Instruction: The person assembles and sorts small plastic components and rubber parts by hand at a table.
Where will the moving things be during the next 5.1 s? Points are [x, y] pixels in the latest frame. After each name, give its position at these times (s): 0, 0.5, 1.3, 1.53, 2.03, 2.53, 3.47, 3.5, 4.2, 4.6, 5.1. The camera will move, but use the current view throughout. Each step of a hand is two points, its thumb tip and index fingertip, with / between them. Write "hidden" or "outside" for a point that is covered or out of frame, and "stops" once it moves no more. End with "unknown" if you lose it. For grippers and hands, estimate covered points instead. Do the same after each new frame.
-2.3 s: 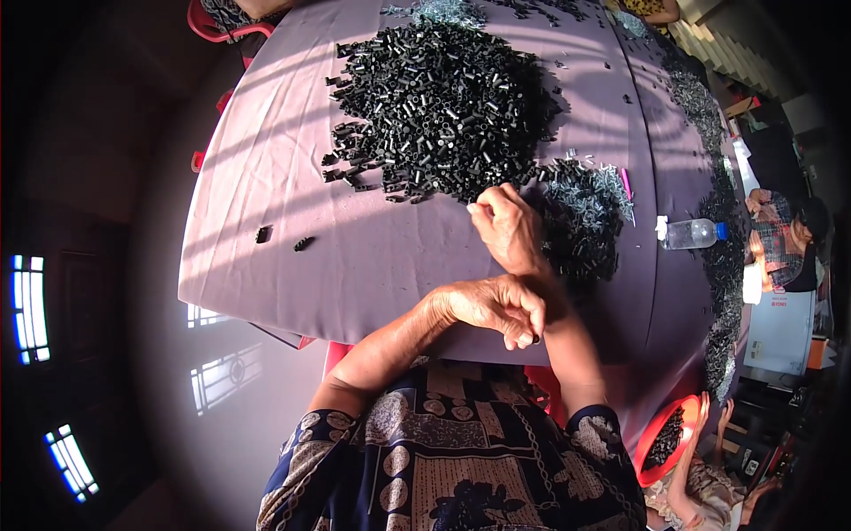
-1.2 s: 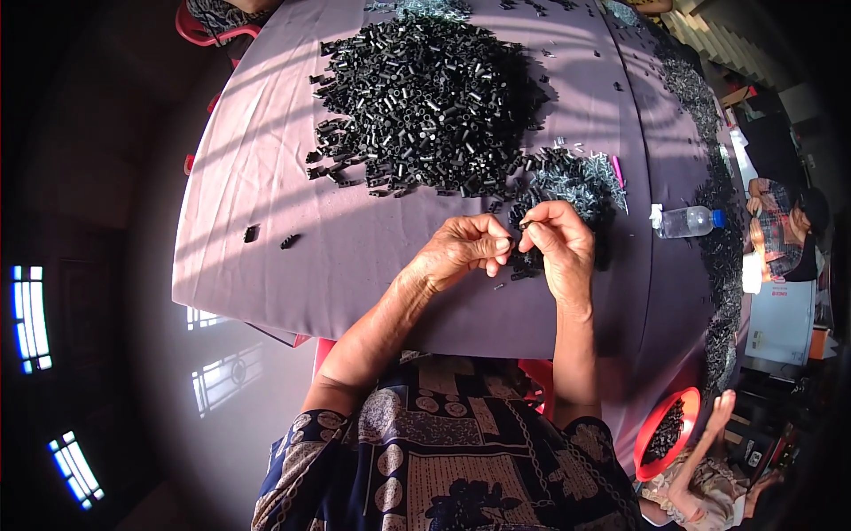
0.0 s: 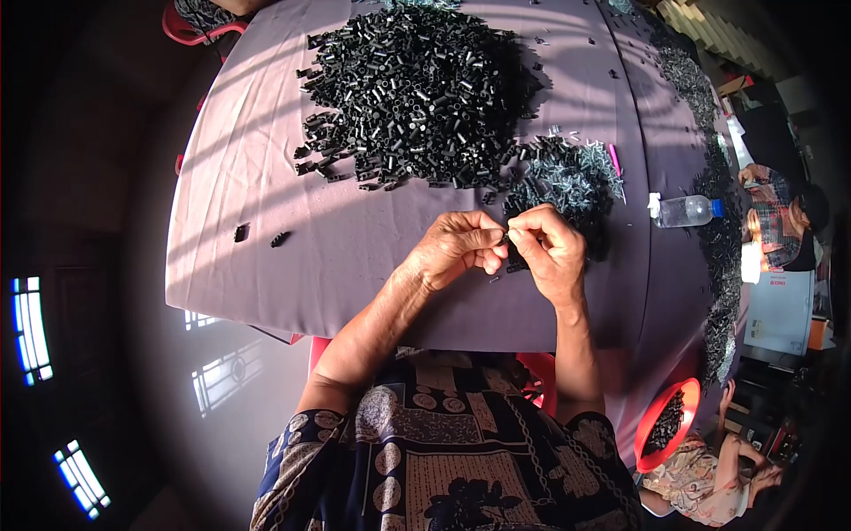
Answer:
small black plastic clip: [507, 236] [511, 235] [511, 235] [512, 238] [513, 237] [515, 245] [514, 244] [514, 244] [508, 249] [510, 259] hidden
left hand: [506, 245]/[510, 253] [504, 232]/[506, 239] [511, 234]/[522, 239] [515, 236]/[524, 241] [512, 233]/[519, 240] [516, 243]/[525, 250] [524, 245]/[532, 257] [523, 244]/[531, 256] [524, 247]/[528, 254] [534, 255]/[537, 264] [454, 268]/[446, 266]
right hand: [525, 244]/[527, 239] [526, 232]/[524, 226] [535, 239]/[536, 222] [541, 232]/[535, 229] [538, 225]/[534, 225] [537, 234]/[533, 235] [545, 242]/[543, 232] [544, 243]/[545, 230] [520, 260]/[543, 262] [528, 269]/[548, 278] [534, 231]/[534, 231]

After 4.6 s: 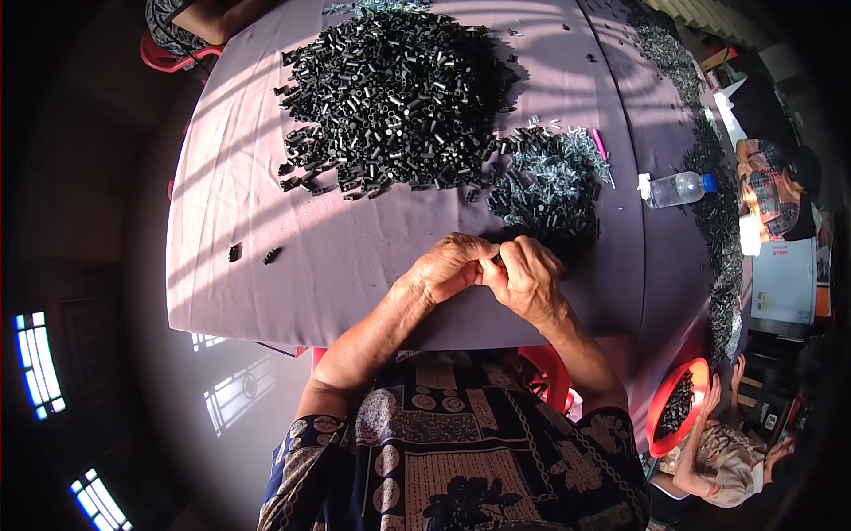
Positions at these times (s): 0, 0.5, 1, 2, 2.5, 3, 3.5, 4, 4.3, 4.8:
small black plastic clip: [496, 258] hidden hidden [314, 260] stops
small black plastic clip: hidden hidden hidden [452, 255] [467, 273] [441, 263] [454, 265] [431, 278] [398, 285] [370, 278]
left hand: [503, 256]/[508, 264] [423, 277]/[416, 276] [357, 278]/[345, 277] [455, 270]/[466, 265] [471, 289]/[479, 284] [450, 280]/[460, 272] [452, 273]/[460, 271] [432, 288]/[439, 287] [405, 293]/[417, 288] [376, 290]/[384, 285]
right hand: [498, 270]/[519, 278] [502, 232]/[502, 232] [479, 246]/[484, 242] [503, 313]/[503, 311] [497, 280]/[500, 274] [481, 277]/[485, 270] [477, 283]/[483, 276] [456, 295]/[453, 285] [424, 308]/[414, 293] [397, 301]/[386, 286]

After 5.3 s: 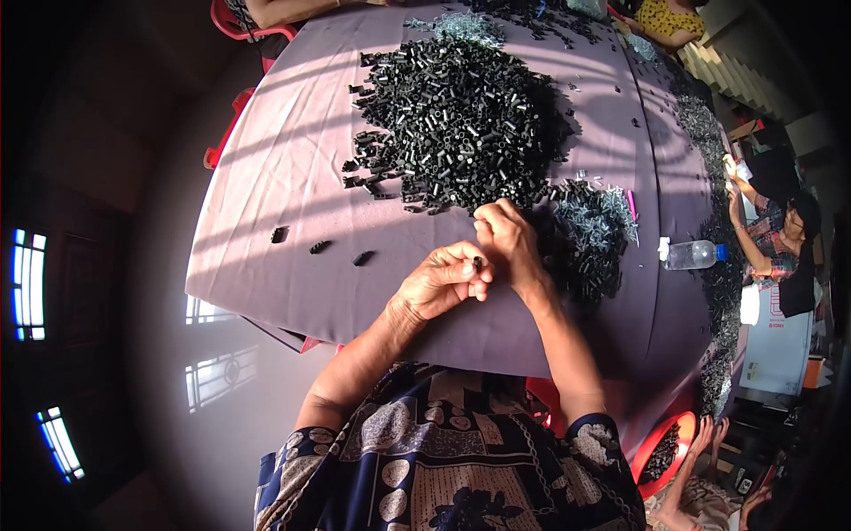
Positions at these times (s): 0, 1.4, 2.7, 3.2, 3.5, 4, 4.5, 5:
small black plastic clip: [477, 263] [494, 265] [496, 270] [500, 270] [500, 272] hidden hidden hidden
left hand: [483, 281]/[493, 280] [507, 275]/[505, 272] [508, 279]/[505, 278] [512, 272]/[512, 275] [508, 273]/[508, 276] [533, 280]/[532, 280] [540, 295]/[536, 295] [542, 297]/[536, 298]
right hand: [494, 235]/[493, 231] [526, 261]/[520, 253] [519, 267]/[521, 266] [528, 267]/[526, 263] [522, 277]/[530, 253] [529, 287]/[549, 279] [538, 294]/[557, 296] [534, 303]/[554, 300]

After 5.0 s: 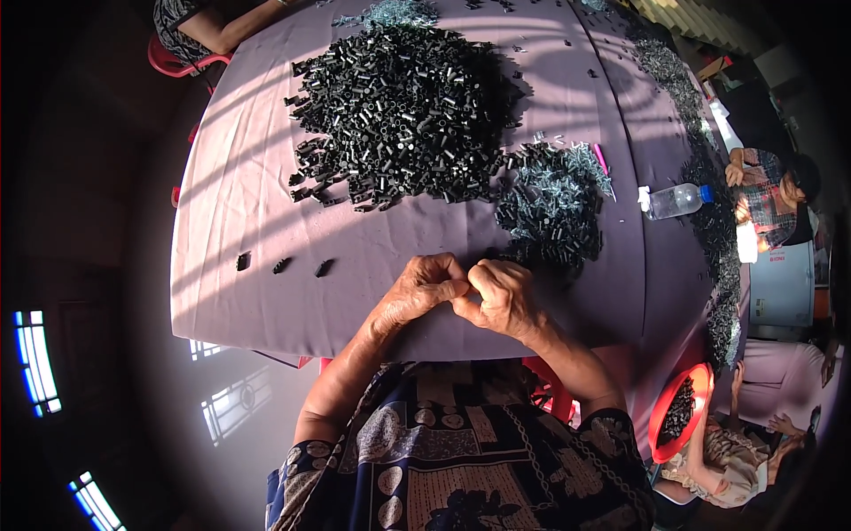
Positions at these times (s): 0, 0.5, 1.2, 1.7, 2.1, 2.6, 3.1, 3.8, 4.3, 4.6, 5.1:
small black plastic clip: hidden [359, 249] [327, 256] stops
left hand: [475, 301]/[469, 303] [377, 269]/[365, 267] [503, 369]/[507, 358] [494, 332]/[495, 324] [473, 261]/[478, 260] [424, 234]/[427, 242] [475, 241]/[471, 237] [508, 250]/[504, 244] [513, 283]/[507, 277] [525, 315]/[512, 312] [486, 263]/[476, 256]
right hand: [469, 308]/[490, 301] [527, 244]/[532, 242] [538, 250]/[537, 247] [524, 254]/[533, 255] [479, 247]/[484, 253] [472, 229]/[470, 225] [696, 432]/[712, 419] unknown

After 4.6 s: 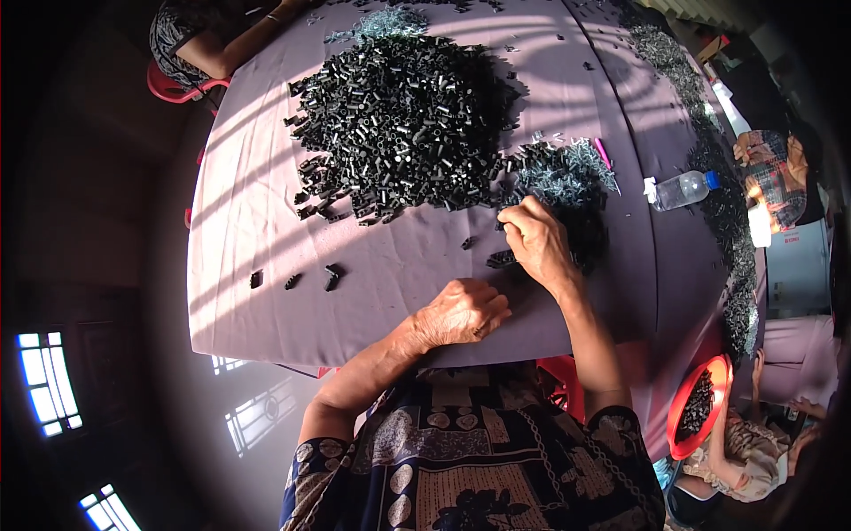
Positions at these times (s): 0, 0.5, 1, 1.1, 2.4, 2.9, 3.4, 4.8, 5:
small black plastic clip: hidden [456, 254] [441, 263] hidden hidden hidden hidden [400, 285] [402, 281]
left hand: [512, 326]/[498, 324] [468, 279]/[460, 272] [450, 284]/[449, 288] [446, 287]/[446, 293] [453, 307]/[455, 305] [450, 297]/[450, 297] [444, 295]/[445, 294] [412, 301]/[412, 298] [410, 298]/[413, 295]
right hand: [521, 235]/[516, 229] [483, 267]/[477, 259] [464, 275]/[460, 268] [475, 240]/[473, 236] [456, 225]/[454, 222] [506, 220]/[504, 217] [479, 217]/[482, 215] [416, 259]/[418, 248] [416, 275]/[416, 267]

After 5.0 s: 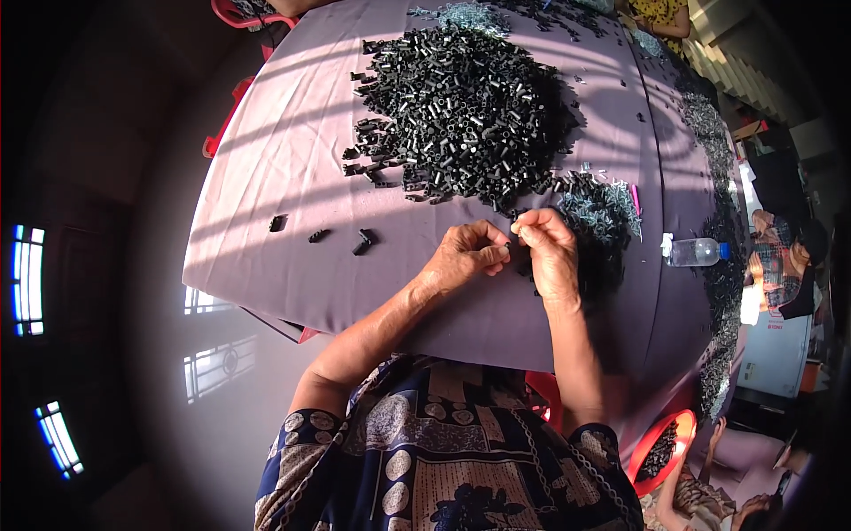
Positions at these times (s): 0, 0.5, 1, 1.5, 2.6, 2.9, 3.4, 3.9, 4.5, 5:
small black plastic clip: [509, 244] [515, 242] [510, 233] [511, 232] [509, 241] [504, 228] [489, 278] [514, 320] [540, 262] [543, 264]
left hand: [516, 263]/[515, 262] [520, 258]/[520, 256] [513, 246]/[516, 239] [512, 248]/[513, 242] [518, 263]/[514, 260] [512, 242]/[512, 240] [492, 301]/[504, 292] [517, 337]/[523, 333] [543, 288]/[546, 284] [547, 284]/[548, 279]
right hand: [535, 241]/[534, 233] [535, 243]/[536, 239] [542, 238]/[541, 229] [533, 240]/[534, 233] [529, 226]/[531, 222] [519, 221]/[526, 221] [550, 242]/[553, 238] [548, 225]/[546, 218] [552, 234]/[547, 226] [585, 215]/[583, 213]

